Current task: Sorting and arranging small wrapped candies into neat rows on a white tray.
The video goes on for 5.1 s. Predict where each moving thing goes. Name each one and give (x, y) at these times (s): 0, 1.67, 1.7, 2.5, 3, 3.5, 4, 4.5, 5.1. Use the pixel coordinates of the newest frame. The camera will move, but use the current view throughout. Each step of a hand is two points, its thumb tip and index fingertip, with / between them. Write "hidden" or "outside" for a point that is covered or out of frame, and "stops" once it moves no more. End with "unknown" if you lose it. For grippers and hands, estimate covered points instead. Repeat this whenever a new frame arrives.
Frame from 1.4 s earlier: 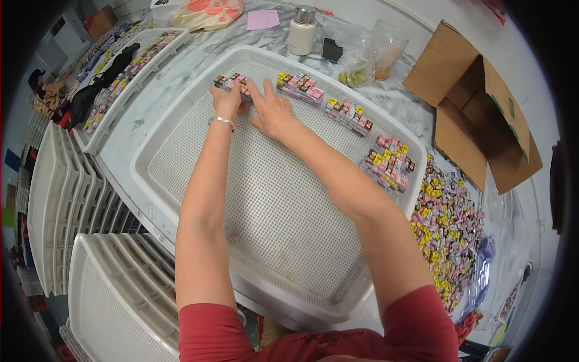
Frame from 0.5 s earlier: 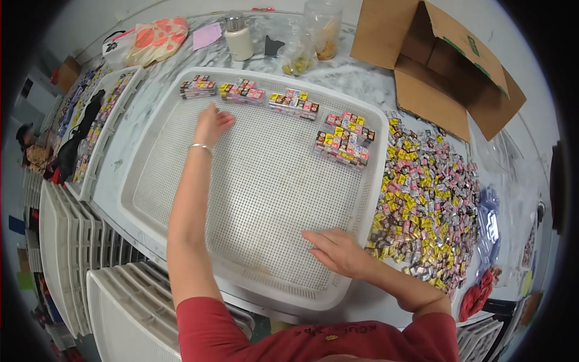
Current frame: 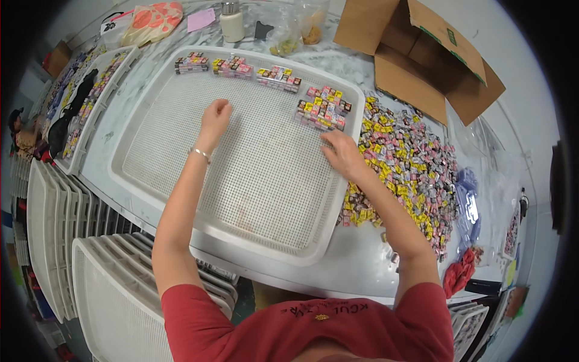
single strip of wrapped candies: hidden (336, 99) (342, 100) (288, 68) (287, 65) (284, 68) hidden hidden hidden
left hand: (229, 105)/(227, 102) (257, 142)/(246, 126) (258, 141)/(247, 125) (260, 139)/(249, 124) (262, 138)/(251, 123) (258, 137)/(251, 123) (262, 140)/(250, 124) (265, 140)/(253, 121) (256, 138)/(248, 124)
right hand: (323, 148)/(324, 137) (345, 107)/(344, 99) (347, 105)/(346, 97) (296, 79)/(302, 67) (294, 76)/(300, 62) (292, 84)/(298, 67) (255, 72)/(253, 66) (241, 74)/(235, 72) (365, 160)/(357, 146)

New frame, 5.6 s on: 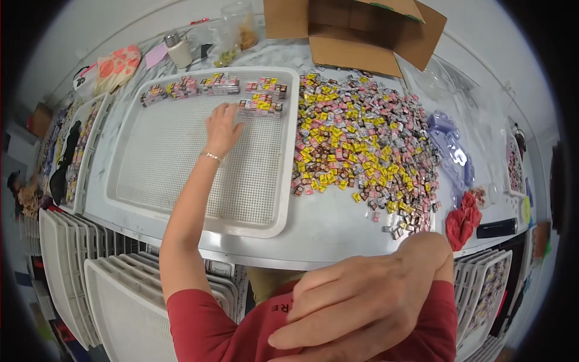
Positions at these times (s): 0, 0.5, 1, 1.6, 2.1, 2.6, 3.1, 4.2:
stack of multicolored candy strips: (261, 107) (262, 108) (261, 117) (261, 123) (264, 122) (264, 123) (261, 124) (257, 125)
left hand: (240, 125)/(234, 106) (254, 125)/(244, 100) (252, 136)/(243, 120) (254, 141)/(244, 124) (256, 140)/(248, 122) (256, 141)/(246, 122) (255, 142)/(245, 122) (259, 138)/(241, 110)
right hand: (331, 361)/outside (377, 214)/(374, 203) (319, 166)/(313, 160) (279, 98)/(273, 65) (286, 86)/(283, 66) (285, 80)/(285, 64) (283, 93)/(280, 67) (279, 101)/(271, 86)

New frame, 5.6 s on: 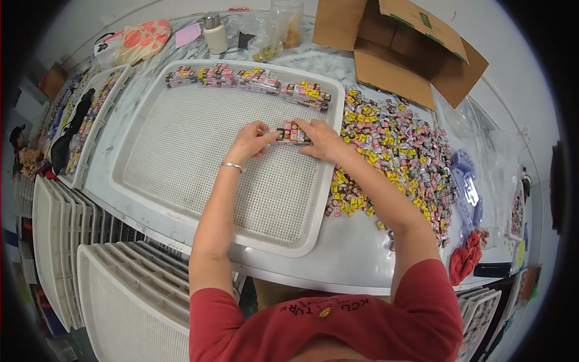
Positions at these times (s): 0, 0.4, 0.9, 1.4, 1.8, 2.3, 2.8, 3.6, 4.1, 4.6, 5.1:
white perforated tray: (231, 152) (231, 152) (231, 152) (231, 152) (231, 152) (231, 152) (233, 149) (217, 165) (228, 168) (242, 156) (240, 157)
stack of multicolored candy strips: (291, 134) (267, 135) (193, 121) (171, 91) (170, 93) (149, 115) stops
left hand: (278, 135)/(267, 133) (246, 127)/(227, 126) (196, 114)/(176, 123) (172, 88)/(158, 99) (170, 91)/(161, 98) (171, 98)/(169, 105) (200, 188)/(188, 190) (163, 226)/(150, 233) (288, 214)/(280, 182) (285, 198)/(280, 168) (279, 211)/(274, 180)
right hand: (300, 156)/(294, 124) (274, 146)/(276, 121) (265, 173)/(262, 140) (287, 216)/(282, 200) (288, 215)/(283, 199) (286, 213)/(284, 202) (304, 199)/(312, 173) (291, 211)/(289, 191) (319, 189)/(320, 181) (274, 197)/(280, 178) (320, 146)/(324, 142)

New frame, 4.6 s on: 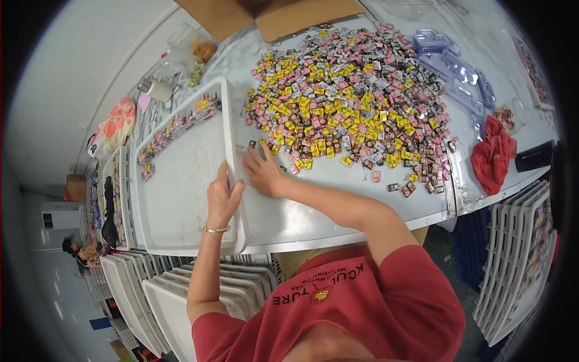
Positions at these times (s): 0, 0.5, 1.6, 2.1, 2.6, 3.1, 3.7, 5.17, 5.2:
white perforated tray: (185, 172) (187, 172) (196, 187) (196, 187) (196, 187) (191, 196) (200, 183) stops
clear plastic candy holder: hidden hidden hidden (460, 84) (410, 136) (319, 211) (334, 205) stops
brown wrapped candy: hidden hidden (374, 192) (374, 192) (374, 192) (374, 192) (376, 193) (345, 198) (345, 198)
brown wrapped candy: hidden hidden (376, 182) (376, 182) (376, 182) (376, 182) (377, 183) (368, 195) (368, 195)
left hand: (240, 181)/(227, 160) (244, 192)/(230, 171) (371, 170)/(372, 138) (334, 136)/(324, 108) (291, 185)/(288, 179) (257, 208)/(241, 183) (323, 216)/(315, 200) (313, 177)/(315, 169) (304, 173)/(305, 165)
right hand: (251, 181)/(248, 163) (265, 120)/(268, 114) (467, 105)/(469, 99) (461, 97)/(466, 100) (385, 175)/(380, 174) (337, 211)/(335, 204) (384, 187)/(383, 182) (356, 174)/(355, 169) (351, 171)/(351, 166)

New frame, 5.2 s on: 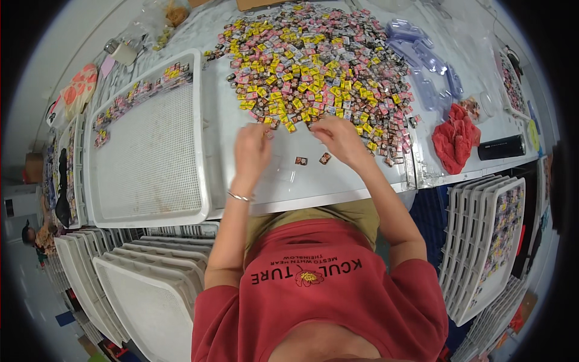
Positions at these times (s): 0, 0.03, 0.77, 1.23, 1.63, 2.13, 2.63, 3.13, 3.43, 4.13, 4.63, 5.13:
brown wrapped candy: (301, 161) (301, 161) (301, 161) (296, 152) (308, 145) (310, 147) (312, 151) (308, 155) (309, 154) (314, 154) stops
pink wrapped candy: (270, 135) (270, 135) (283, 140) (281, 146) (296, 146) (297, 149) (299, 153) (300, 156) (300, 154) (303, 156) (306, 157) hidden
pink wrapped candy: hidden hidden hidden hidden (334, 170) (334, 170) (340, 154) (325, 156) (325, 156) (325, 164) (335, 164) (335, 164)
left hand: (268, 140)/(270, 131) (258, 135)/(260, 126) (287, 147)/(287, 138) (284, 154)/(283, 138) (295, 152)/(298, 139) (303, 155)/(305, 140) (311, 159)/(318, 145) (306, 166)/(309, 143) (302, 166)/(304, 142) (312, 167)/(317, 147) (316, 168)/(320, 148) (315, 169)/(317, 152)
right hand: (313, 139)/(312, 134) (308, 136)/(307, 131) (339, 168)/(339, 159) (304, 156)/(304, 154) (335, 141)/(338, 133) (324, 151)/(315, 142) (337, 159)/(335, 147) (334, 147)/(331, 130) (339, 143)/(331, 131) (324, 169)/(327, 149) (325, 132)/(322, 121) (351, 158)/(348, 146)

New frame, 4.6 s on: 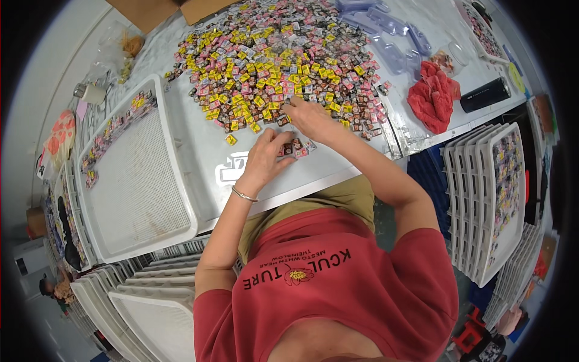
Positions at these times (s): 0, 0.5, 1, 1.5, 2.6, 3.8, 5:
right hand: (295, 123)/(290, 113) (325, 142)/(320, 131) (322, 151)/(321, 143) (314, 146)/(315, 140) (312, 158)/(306, 149) (308, 153)/(304, 140) (310, 158)/(307, 144)

